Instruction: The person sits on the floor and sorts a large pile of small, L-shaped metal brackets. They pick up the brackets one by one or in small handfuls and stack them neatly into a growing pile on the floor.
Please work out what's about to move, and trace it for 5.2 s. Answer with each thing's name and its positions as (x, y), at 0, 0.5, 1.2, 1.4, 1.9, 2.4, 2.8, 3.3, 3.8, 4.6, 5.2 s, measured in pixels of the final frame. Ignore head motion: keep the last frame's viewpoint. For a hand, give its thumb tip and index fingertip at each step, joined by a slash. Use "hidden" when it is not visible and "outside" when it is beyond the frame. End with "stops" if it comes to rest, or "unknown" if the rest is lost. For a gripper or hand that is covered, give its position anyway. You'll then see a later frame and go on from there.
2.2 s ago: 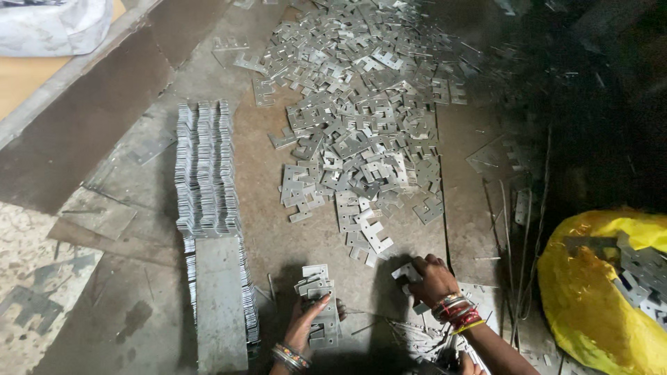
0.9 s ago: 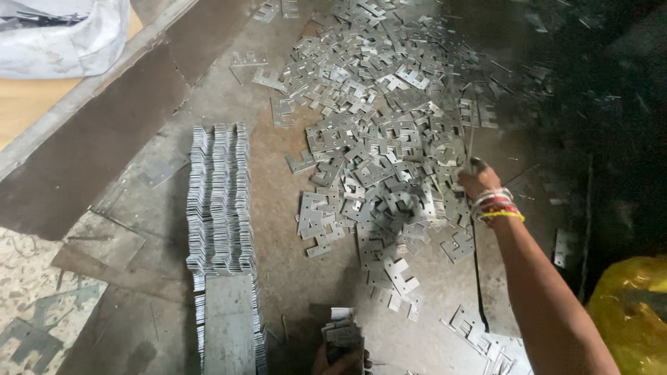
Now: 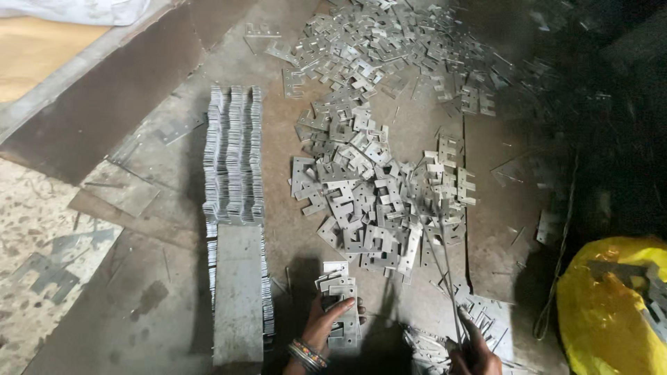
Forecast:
bunch of E-shaped metal plates: (339, 304) (325, 319) (335, 323) (334, 321) (326, 316) (329, 308) (329, 307) (329, 315) (324, 306) stops
long bent metal rod: (448, 283) (353, 111) (458, 291) (502, 270) (482, 252) stops
E-shaped metal plate: hidden hidden hidden hidden hidden (397, 248) (387, 261) hidden hidden hidden hidden
left hand: (347, 303)/(344, 291) (334, 319)/(333, 305) (346, 317)/(344, 306) (342, 317)/(339, 305) (334, 312)/(330, 301) (335, 306)/(329, 293) (340, 305)/(335, 291) (337, 307)/(335, 297) (318, 296)/(325, 289) (288, 290)/(333, 289) (318, 299)/(323, 288)
right hand: (446, 344)/(461, 318) (366, 152)/(372, 139) (462, 328)/(474, 300) (492, 325)/(509, 300) (409, 221)/(400, 204) (405, 246)/(399, 231) (407, 262)/(394, 250) (374, 241)/(364, 219) (373, 260)/(379, 244) (449, 262)/(459, 245) (359, 254)/(367, 240)

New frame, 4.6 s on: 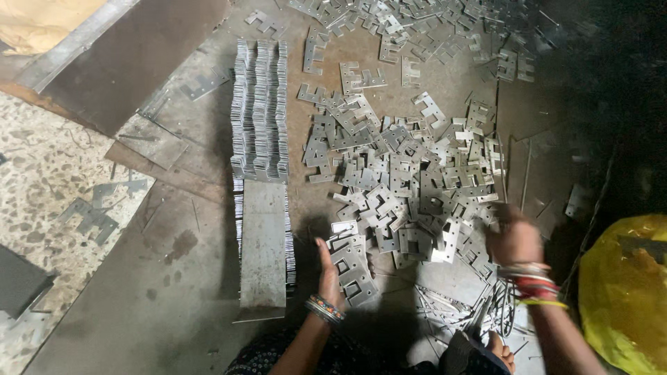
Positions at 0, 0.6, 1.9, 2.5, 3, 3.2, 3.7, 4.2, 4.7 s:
bunch of E-shaped metal plates: (351, 265) (349, 263) (345, 255) stops
E-shaped metal plate: hidden hidden hidden (386, 161) (380, 177) (360, 206) (359, 233) hidden hidden
left hand: (316, 241)/(358, 245) (343, 253)/(347, 245) (338, 247)/(338, 236) (336, 245)/(346, 241) (335, 247)/(341, 238) (339, 244)/(341, 237) (331, 246)/(338, 237) (321, 240)/(343, 239) (328, 239)/(341, 238)
right hand: (476, 229)/(488, 213) (385, 215)/(393, 203) (386, 217)/(379, 200) (403, 177)/(392, 160) (400, 182)/(397, 167) (383, 214)/(376, 196) (375, 221)/(371, 208) (386, 187)/(391, 177) (371, 187)/(379, 167)

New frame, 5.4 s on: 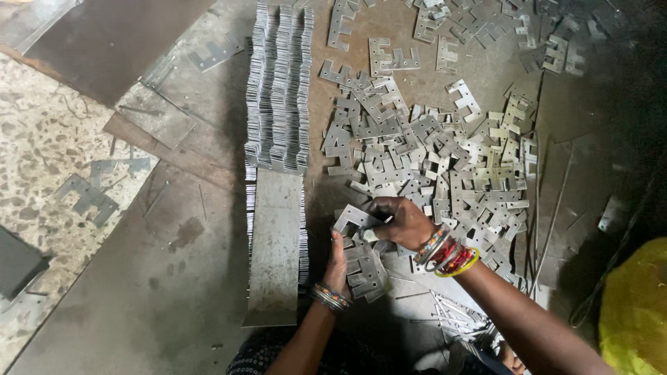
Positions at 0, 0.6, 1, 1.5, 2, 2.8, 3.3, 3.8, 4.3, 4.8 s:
bunch of E-shaped metal plates: (363, 266) (368, 259) (371, 263) (364, 261) (364, 259) (362, 253) (362, 251) (364, 253) (356, 254) (359, 257)
E-shaped metal plate: hidden outside (498, 249) (371, 256) hidden hidden hidden hidden hidden hidden
E-shaped metal plate: hidden hidden hidden hidden hidden (363, 229) (363, 248) (363, 251) hidden hidden
left hand: (333, 230)/(364, 231) (367, 248)/(371, 238) (369, 253)/(368, 239) (358, 250)/(367, 247) (347, 238)/(365, 236) (342, 237)/(357, 232) (342, 233)/(361, 232) (341, 229)/(363, 228) (340, 232)/(357, 226) (354, 244)/(366, 238)
right hand: (376, 236)/(372, 219) (550, 298)/(558, 280) (505, 260)/(504, 239) (397, 188)/(384, 160) (411, 216)/(398, 203) (384, 200)/(379, 182) (394, 195)/(395, 182) (388, 224)/(391, 202) (405, 235)/(405, 231) (381, 159)/(378, 138)

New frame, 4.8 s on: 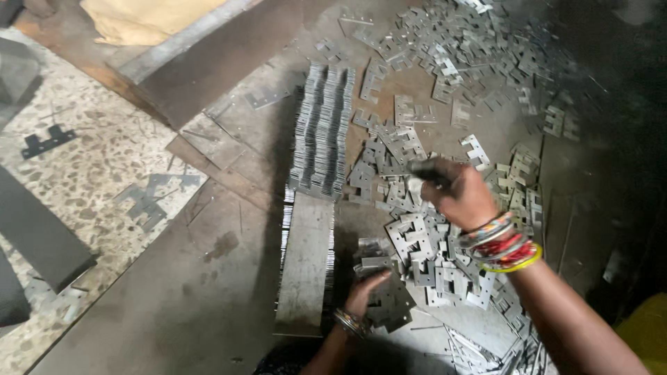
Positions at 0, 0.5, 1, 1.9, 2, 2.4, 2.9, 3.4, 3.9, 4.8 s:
E-shaped metal plate: hidden hidden hidden (430, 270) (436, 268) (398, 284) hidden hidden hidden hidden
E-shaped metal plate: hidden hidden hidden hidden hidden (427, 282) (435, 272) (394, 282) hidden hidden
left hand: (379, 273)/(390, 269) (382, 268)/(389, 264) (382, 268)/(390, 268) (377, 266)/(388, 267) (380, 268)/(389, 266) (387, 270)/(396, 266) (382, 266)/(397, 268) (388, 275)/(402, 278) (384, 270)/(396, 270) (383, 271)/(394, 269)
right hand: (419, 190)/(416, 173) (420, 235)/(425, 222) (495, 284)/(480, 261) (458, 284)/(442, 260) (461, 269)/(452, 252) (427, 292)/(431, 270) (457, 277)/(464, 263) (449, 265)/(459, 261) (461, 265)/(460, 253) (457, 281)/(454, 262)

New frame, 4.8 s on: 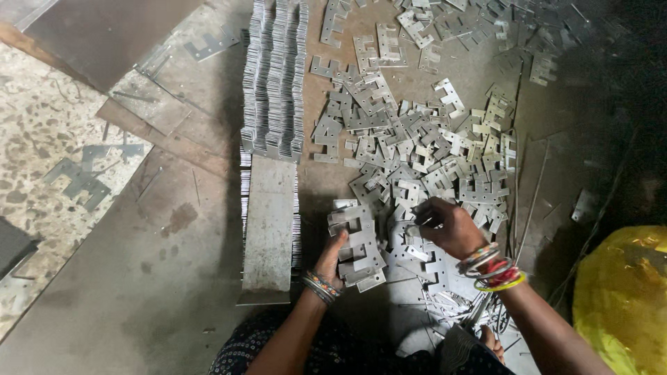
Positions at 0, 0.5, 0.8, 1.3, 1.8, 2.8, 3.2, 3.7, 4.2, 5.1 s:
bunch of E-shaped metal plates: (357, 246) (358, 245) (360, 247) (361, 246) (353, 244) (357, 251) (356, 252) (352, 247) (348, 256) (346, 263)
E-shaped metal plate: hidden (412, 220) (372, 213) hidden hidden hidden hidden hidden hidden hidden
left hand: (346, 232)/(359, 228) (348, 226)/(361, 226) (348, 223)/(363, 223) (337, 220)/(364, 224) (337, 224)/(355, 223) (350, 230)/(365, 232) (342, 228)/(356, 231) (339, 227)/(352, 227) (331, 231)/(348, 235) (340, 237)/(353, 243)
right hand: (421, 235)/(420, 215) (421, 227)/(422, 215) (385, 225)/(386, 213) (395, 246)/(397, 236) (407, 258)/(408, 247) (419, 285)/(434, 262) (419, 238)/(425, 215) (522, 250)/(527, 239) (404, 263)/(388, 248) (409, 293)/(418, 271)

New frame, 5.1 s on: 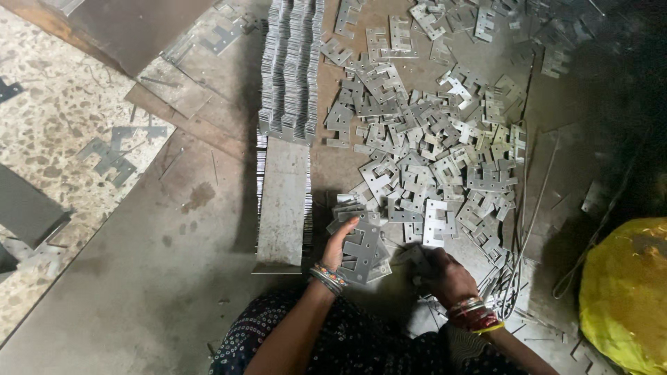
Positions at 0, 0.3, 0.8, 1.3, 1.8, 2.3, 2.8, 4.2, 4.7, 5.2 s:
bunch of E-shaped metal plates: (361, 244) (358, 241) (335, 224) (298, 204) (286, 227) (280, 212) (283, 220) (284, 219) (286, 176) (287, 150)
E-shaped metal plate: (417, 266) (411, 246) (341, 228) hidden hidden hidden hidden hidden hidden hidden
left hand: (355, 218)/(367, 225) (353, 219)/(366, 224) (342, 216)/(335, 197) (300, 231)/(290, 180) (277, 232)/(270, 197) (232, 188)/(263, 180) (269, 200)/(266, 195) (256, 209)/(273, 197) (273, 206)/(258, 147) (285, 178)/(251, 107)
right hand: (422, 276)/(431, 255) (424, 257)/(424, 249) (370, 234)/(362, 207) (309, 230)/(329, 189) (317, 235)/(306, 193) (300, 235)/(309, 177) (294, 248)/(281, 219) (306, 249)/(321, 185) (309, 204)/(321, 155) (301, 185)/(322, 139)

